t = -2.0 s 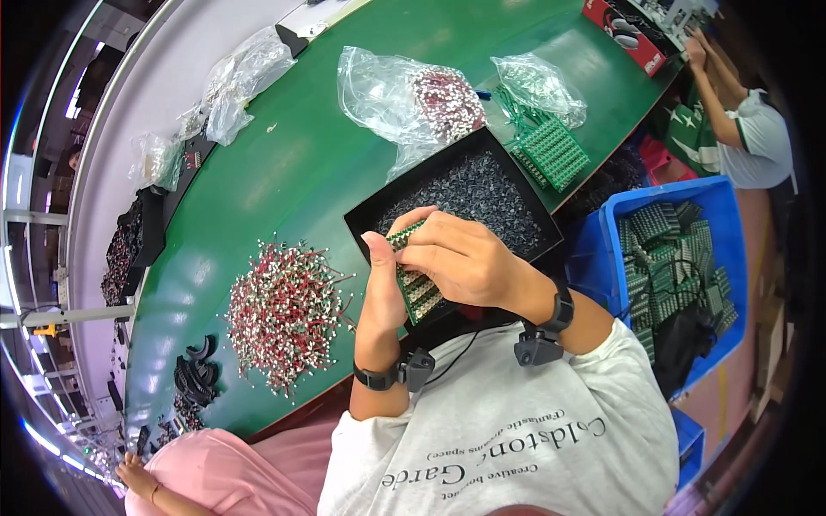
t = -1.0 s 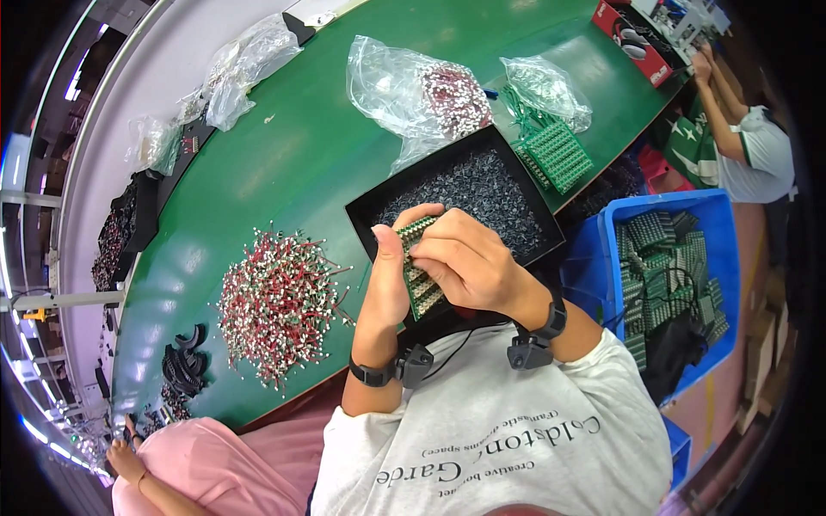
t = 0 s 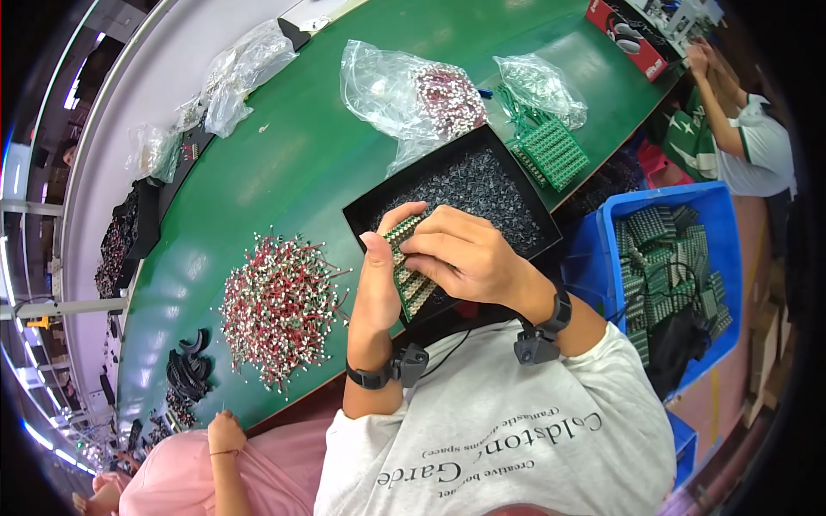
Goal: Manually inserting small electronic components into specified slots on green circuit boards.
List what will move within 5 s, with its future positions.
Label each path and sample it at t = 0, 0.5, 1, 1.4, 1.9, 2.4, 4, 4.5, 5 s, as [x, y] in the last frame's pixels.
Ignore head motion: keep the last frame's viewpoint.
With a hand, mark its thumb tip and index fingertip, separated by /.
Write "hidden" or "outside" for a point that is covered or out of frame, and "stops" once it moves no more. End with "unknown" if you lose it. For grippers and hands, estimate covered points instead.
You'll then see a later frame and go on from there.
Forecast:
green circuit board: [410, 268] [415, 281] [410, 275] [427, 278] [425, 267] [425, 284] [400, 282] [394, 279] [405, 279]
left hand: [359, 232]/[421, 207] [361, 249]/[423, 214] [359, 249]/[418, 215] [389, 232]/[438, 211] [388, 226]/[438, 214] [391, 237]/[431, 207] [332, 246]/[388, 201] [324, 249]/[386, 202] [335, 250]/[397, 203]
right hand: [414, 256]/[411, 245] [413, 254]/[407, 239] [410, 243]/[406, 223] [423, 231]/[424, 226] [432, 228]/[433, 222] [434, 238]/[430, 227] [423, 237]/[423, 225] [433, 229]/[438, 220] [421, 245]/[427, 236]

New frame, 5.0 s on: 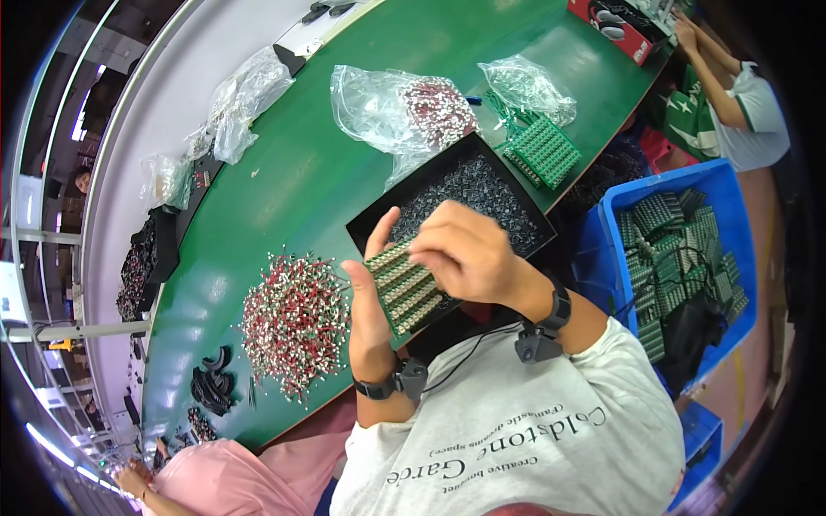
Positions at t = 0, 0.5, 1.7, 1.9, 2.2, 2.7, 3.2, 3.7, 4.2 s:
green circuit board: [404, 286] [396, 258] [406, 249] [404, 262] [403, 269] [395, 260] [396, 260] [389, 257] [394, 253]
left hand: [335, 264]/[393, 216] [439, 268]/[384, 213] [371, 255]/[397, 207] [369, 260]/[400, 215] [363, 261]/[398, 214] [367, 272]/[381, 211] [367, 260]/[392, 210] [358, 253]/[384, 207] [356, 249]/[384, 203]
right hand: [416, 254]/[419, 246] [458, 229]/[451, 213] [443, 209]/[438, 196] [437, 228]/[429, 220] [443, 239]/[438, 223] [426, 228]/[417, 223] [432, 231]/[424, 224] [426, 226]/[417, 224] [432, 223]/[424, 221]

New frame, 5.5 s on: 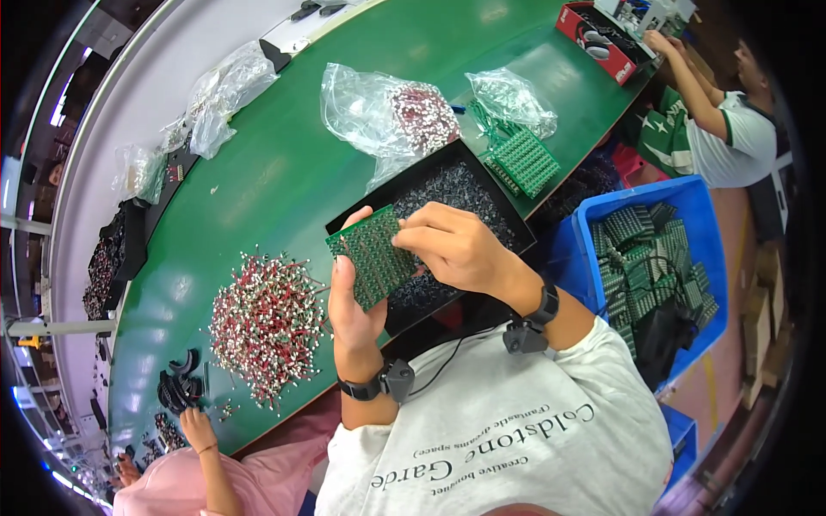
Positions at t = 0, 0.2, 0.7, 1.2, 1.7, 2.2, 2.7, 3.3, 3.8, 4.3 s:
left hand: [332, 254]/[362, 208] [334, 258]/[364, 212] [317, 263]/[353, 213] [332, 268]/[362, 219] [318, 266]/[353, 214] [328, 251]/[360, 205] [325, 252]/[358, 206] [321, 257]/[353, 212] [337, 252]/[366, 208] [331, 256]/[365, 209]
right hand: [409, 244]/[407, 239] [411, 244]/[404, 239] [433, 225]/[434, 222] [412, 256]/[402, 256] [417, 251]/[409, 247] [417, 242]/[413, 242] [418, 246]/[406, 248] [424, 251]/[422, 243] [421, 256]/[416, 257] [425, 251]/[425, 251]

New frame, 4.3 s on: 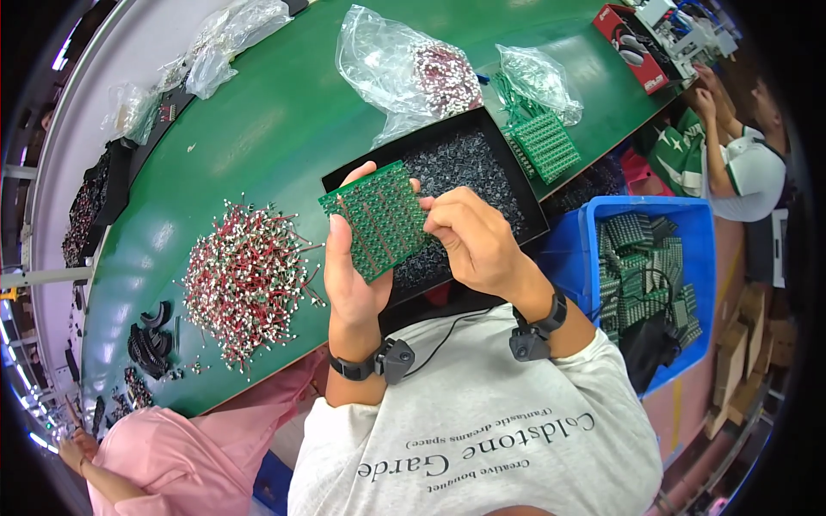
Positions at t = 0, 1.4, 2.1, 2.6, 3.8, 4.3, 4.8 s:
green circuit board: [374, 219] [366, 221] [376, 221] [375, 233] [374, 227] [377, 240] [358, 234]
left hand: [328, 212]/[371, 164] [313, 214]/[360, 166] [337, 217]/[377, 168] [333, 226]/[369, 177] [335, 220]/[368, 174] [338, 233]/[373, 186] [310, 228]/[353, 181]
right hand: [432, 221]/[434, 221] [448, 186]/[450, 180] [441, 162]/[446, 161] [403, 214]/[393, 202] [397, 213]/[396, 203] [402, 223]/[396, 218] [415, 202]/[418, 201]

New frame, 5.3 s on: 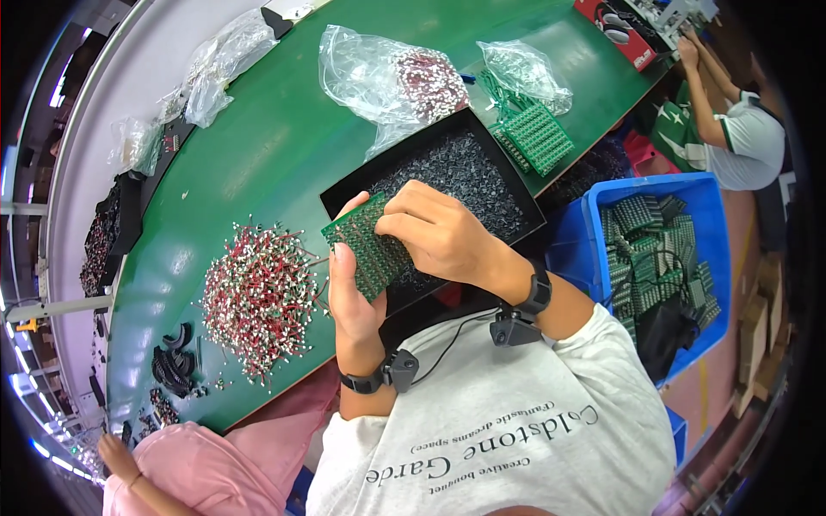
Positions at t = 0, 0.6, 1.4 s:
left hand: [329, 241]/[359, 195] [310, 245]/[348, 194] [320, 253]/[353, 189]
right hand: [397, 230]/[386, 226] [412, 214]/[407, 213] [406, 211]/[406, 207]

